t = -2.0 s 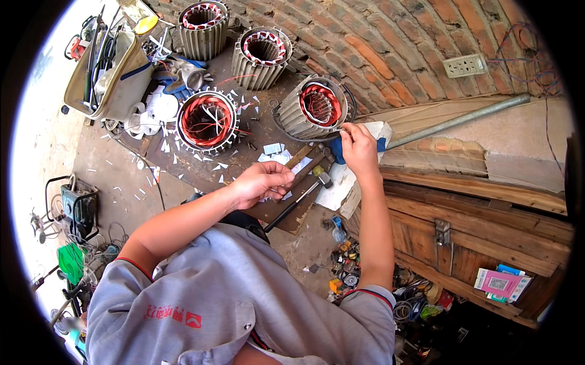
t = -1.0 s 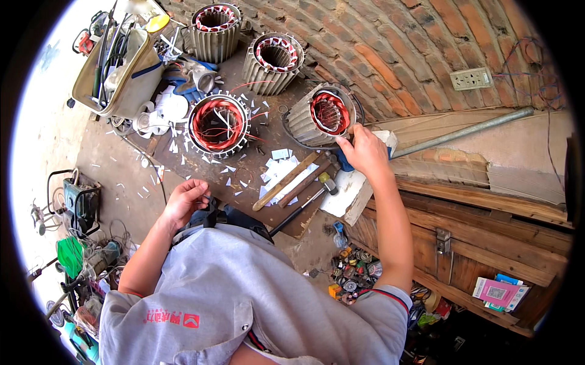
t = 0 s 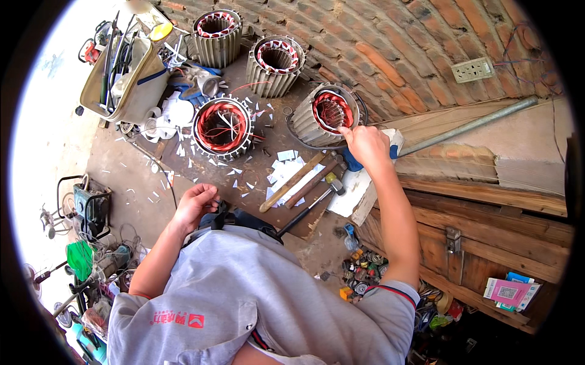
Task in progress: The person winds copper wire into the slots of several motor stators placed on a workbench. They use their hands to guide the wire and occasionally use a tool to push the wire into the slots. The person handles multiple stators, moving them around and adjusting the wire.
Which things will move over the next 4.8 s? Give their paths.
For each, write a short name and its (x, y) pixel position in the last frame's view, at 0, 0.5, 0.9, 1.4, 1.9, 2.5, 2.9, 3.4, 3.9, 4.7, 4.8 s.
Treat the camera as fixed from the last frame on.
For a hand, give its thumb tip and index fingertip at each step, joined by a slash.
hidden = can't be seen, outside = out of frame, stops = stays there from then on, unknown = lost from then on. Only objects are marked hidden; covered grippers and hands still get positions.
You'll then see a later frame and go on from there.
finned motor stator with red windings: (273, 67) (273, 67) (273, 67) (273, 67) (273, 67) (282, 78) (268, 82) (284, 44) (269, 67) stops
left hand: (212, 188)/(215, 191) (217, 194)/(219, 198) (200, 196)/(210, 198) (197, 203)/(188, 191) (202, 58)/(212, 70) (248, 52)/(274, 76) (252, 56)/(277, 75) (264, 30)/(268, 24) (255, 67)/(254, 39) (231, 32)/(270, 42) (232, 30)/(273, 40)
right hand: (350, 132)/(359, 139) (328, 142)/(342, 150) (267, 166)/(274, 166) (263, 178)/(267, 167) (317, 47)/(318, 48) (294, 48)/(295, 56) (277, 52)/(281, 57) (336, 16)/(313, 30) (324, 47)/(299, 50) (251, 55)/(282, 33) (245, 49)/(271, 25)

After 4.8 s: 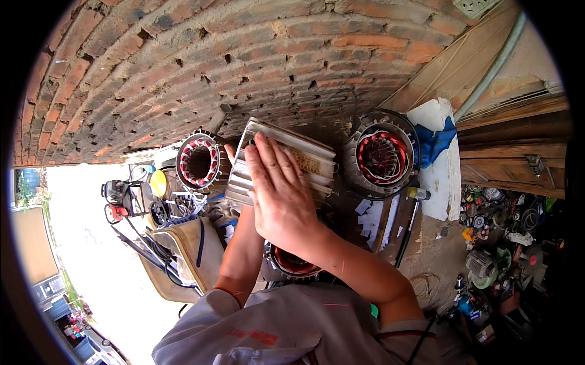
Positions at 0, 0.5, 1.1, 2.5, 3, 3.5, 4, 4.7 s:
finned motor stator with red windings: (283, 164) (270, 171) (283, 147) (284, 155) stops
small dark metal bolts: hidden hidden hidden hidden hidden hidden (355, 266) (277, 288)
left hand: (215, 152)/(259, 128) (206, 150)/(251, 124) (226, 125)/(262, 114) (228, 274)/(232, 265) (341, 275)/(346, 266) (348, 242)/(363, 239) (345, 254)/(357, 251) (268, 278)/(275, 278)
right hand: (254, 192)/(250, 149) (257, 215)/(277, 155) (328, 147)/(319, 119) (338, 216)/(334, 208) (345, 211)/(345, 203) (363, 256)/(362, 251) (371, 228)/(369, 222) (271, 169)/(265, 165)

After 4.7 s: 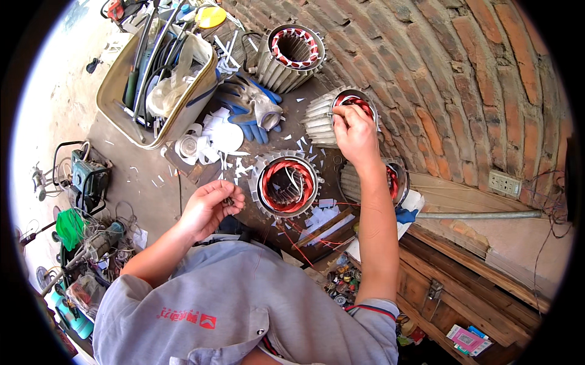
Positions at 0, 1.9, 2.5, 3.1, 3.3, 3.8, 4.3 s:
small dark metal bolts: (228, 202) (231, 166) (264, 139) (270, 139) (262, 143) (250, 146) (251, 147)
left hand: (228, 185)/(235, 191) (223, 145)/(243, 151) (246, 114)/(275, 123) (258, 116)/(284, 123) (250, 119)/(274, 127) (240, 124)/(263, 129) (243, 125)/(265, 131)
right hand: (338, 116)/(337, 110) (336, 116)/(345, 111) (330, 109)/(344, 117) (369, 104)/(372, 100) (380, 98)/(382, 93) (373, 95)/(374, 92) (370, 85)/(379, 96)

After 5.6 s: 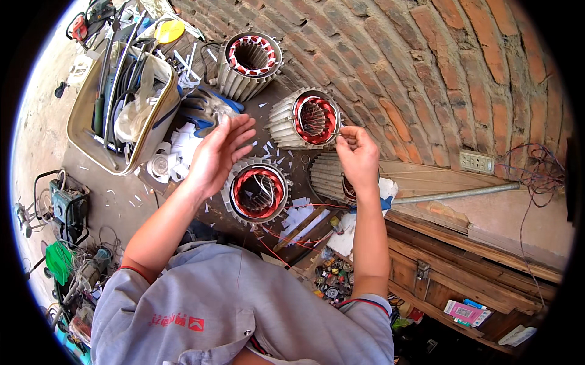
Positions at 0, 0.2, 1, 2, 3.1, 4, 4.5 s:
left hand: (224, 116)/(248, 118) (198, 129)/(220, 131) (180, 152)/(198, 153) (187, 154)/(203, 155) (192, 161)/(203, 161) (200, 189)/(203, 184) (214, 88)/(220, 96)
right hand: (334, 138)/(338, 132) (342, 144)/(344, 138) (338, 142)/(343, 140) (334, 137)/(344, 140) (368, 190)/(381, 171) (336, 226)/(334, 218) (290, 60)/(308, 40)

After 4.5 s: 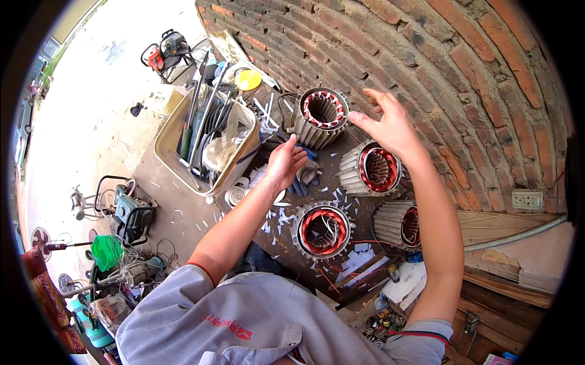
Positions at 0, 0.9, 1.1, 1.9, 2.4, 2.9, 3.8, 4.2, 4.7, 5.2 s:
finned motor stator with red windings: (320, 118) (327, 116) (331, 114) (317, 114) (314, 110) (313, 112) (312, 119) stops
left hand: (291, 136)/(296, 144) (304, 116)/(305, 125) (315, 113)/(321, 121) (327, 104)/(315, 96) (323, 136)/(322, 124) (327, 134)/(324, 120) (319, 143)/(312, 123) (317, 142)/(315, 118) (280, 191)/(276, 168) (263, 232)/(258, 218)
right hand: (354, 116)/(368, 96) (321, 112)/(332, 109) (335, 102)/(340, 101) (344, 107)/(348, 120) (338, 143)/(343, 143) (403, 168)/(400, 163) (359, 265)/(356, 262) (342, 234)/(353, 223) (344, 223)/(345, 220) (345, 221)/(348, 216)

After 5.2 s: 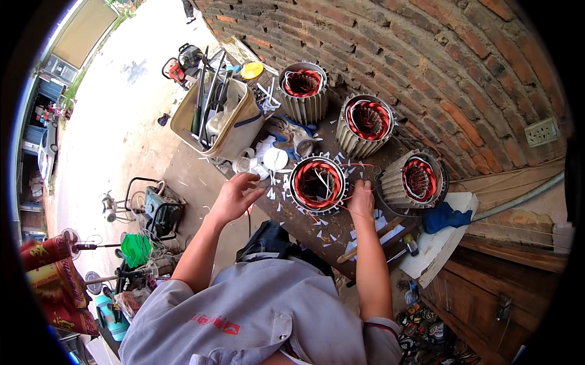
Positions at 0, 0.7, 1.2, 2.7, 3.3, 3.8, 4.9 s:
left hand: (262, 191)/(259, 179) (320, 138)/(326, 141) (303, 145)/(309, 146) (246, 184)/(248, 183) (226, 173)/(229, 170) unknown
right hand: (355, 191)/(359, 186) (324, 148)/(323, 137) (320, 146)/(321, 141) (340, 94)/(340, 90) (329, 87)/(345, 94) (329, 85)/(344, 93) (333, 88)/(342, 89)

